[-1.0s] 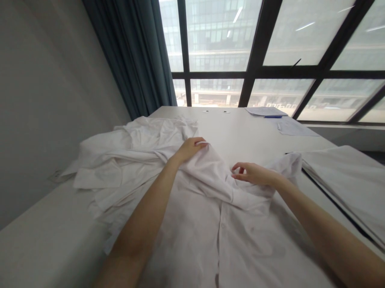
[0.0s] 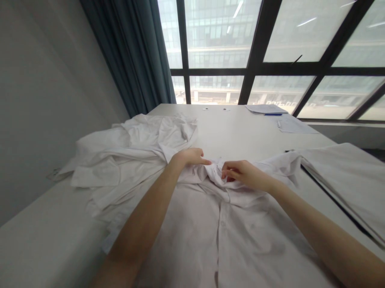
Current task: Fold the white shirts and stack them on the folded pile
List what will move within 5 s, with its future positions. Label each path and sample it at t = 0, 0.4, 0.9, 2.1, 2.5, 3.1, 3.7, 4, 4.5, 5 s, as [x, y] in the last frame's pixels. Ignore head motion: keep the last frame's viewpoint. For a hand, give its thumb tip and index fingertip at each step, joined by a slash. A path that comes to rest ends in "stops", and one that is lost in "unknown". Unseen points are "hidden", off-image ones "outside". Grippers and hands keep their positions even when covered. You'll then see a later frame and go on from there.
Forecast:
left hand: [211, 164]/[204, 157] [201, 169]/[198, 163] [205, 148]/[205, 145] [214, 132]/[209, 132] [219, 152]/[221, 144] [213, 150]/[211, 146] [196, 141]/[196, 138] [194, 137]/[193, 138] [193, 137]/[192, 140] [190, 147]/[187, 148]
right hand: [224, 173]/[225, 179] [231, 174]/[234, 169] [235, 156]/[236, 156] [242, 148]/[245, 147] [233, 157]/[235, 155] [235, 160]/[235, 158] [259, 150]/[263, 149] [259, 159]/[265, 164] [244, 173]/[246, 174] [240, 173]/[242, 175]

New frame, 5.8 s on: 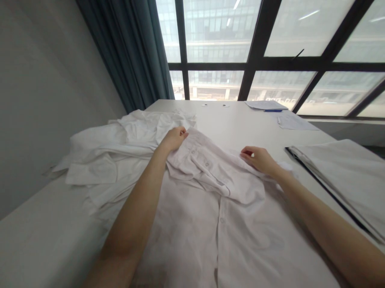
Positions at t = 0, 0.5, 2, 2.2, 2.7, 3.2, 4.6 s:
white button-up shirt: [221, 213] [221, 212] [221, 213] [220, 212] [221, 211] [221, 211] [224, 187]
left hand: [188, 135]/[187, 137] [196, 133]/[192, 135] [231, 133]/[232, 129] [203, 121]/[205, 128] [208, 141]/[206, 130] [208, 138]/[207, 127] [191, 133]/[188, 130]
right hand: [242, 154]/[242, 156] [254, 138]/[254, 141] [240, 146]/[243, 154] [242, 145]/[246, 153] [250, 139]/[254, 150] [247, 140]/[249, 149] [220, 144]/[218, 137]

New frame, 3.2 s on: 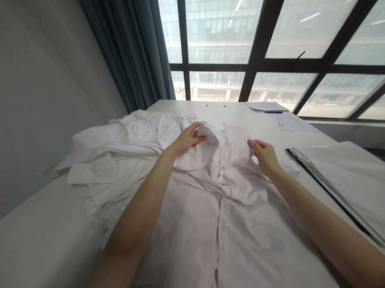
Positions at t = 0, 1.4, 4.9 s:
white button-up shirt: [221, 212] [224, 187] [216, 188]
left hand: [209, 138]/[208, 128] [192, 133]/[189, 131] unknown
right hand: [248, 141]/[250, 150] [221, 144]/[219, 138] [375, 158]/[372, 156]

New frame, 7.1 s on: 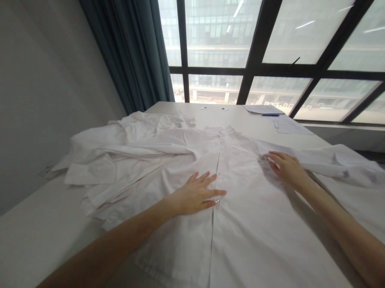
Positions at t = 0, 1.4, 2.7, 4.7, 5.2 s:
white button-up shirt: [217, 196] [227, 201] [227, 197] stops
left hand: [216, 204]/[226, 194] [177, 175]/[180, 170] [123, 152]/[118, 145] [75, 123]/[77, 125] [102, 138]/[97, 136]
right hand: [268, 163]/[262, 157] [253, 243]/[234, 228] [242, 208]/[233, 190] unknown

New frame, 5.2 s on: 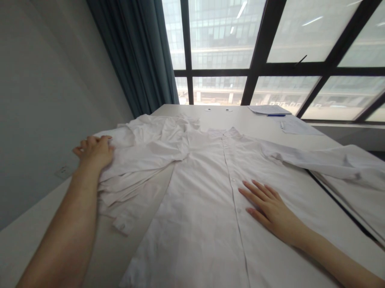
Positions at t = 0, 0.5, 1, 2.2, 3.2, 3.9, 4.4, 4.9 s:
left hand: [113, 140]/[109, 138] [175, 159]/[175, 149] [176, 155]/[178, 146] [206, 178]/[206, 166] [219, 155]/[218, 147] [216, 148]/[212, 140] [211, 146]/[205, 138] [219, 170]/[216, 156]

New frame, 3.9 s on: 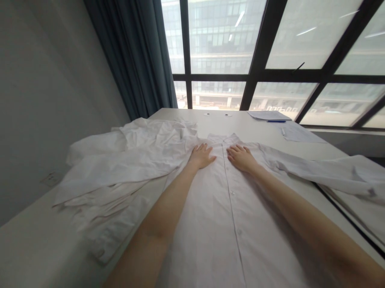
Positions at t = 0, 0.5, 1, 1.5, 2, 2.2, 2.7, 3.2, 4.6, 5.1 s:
white button-up shirt: [232, 210] [231, 209] [232, 211] [233, 217] [233, 219] [233, 218] [233, 219] [234, 221] [235, 222] [234, 218]
left hand: [216, 157]/[211, 147] [210, 154]/[204, 145] [218, 182]/[215, 166] [198, 179]/[197, 168] [207, 208]/[211, 189] [195, 204]/[197, 184] [191, 204]/[197, 193] [215, 283]/[235, 258] outside outside
right hand: [230, 155]/[227, 149] [242, 152]/[242, 146] [237, 172]/[233, 162] [258, 170]/[254, 161] [249, 210]/[240, 191] [270, 208]/[262, 190] [282, 217]/[273, 194] outside/[244, 261] [262, 275]/[244, 237] [289, 216]/[284, 194]

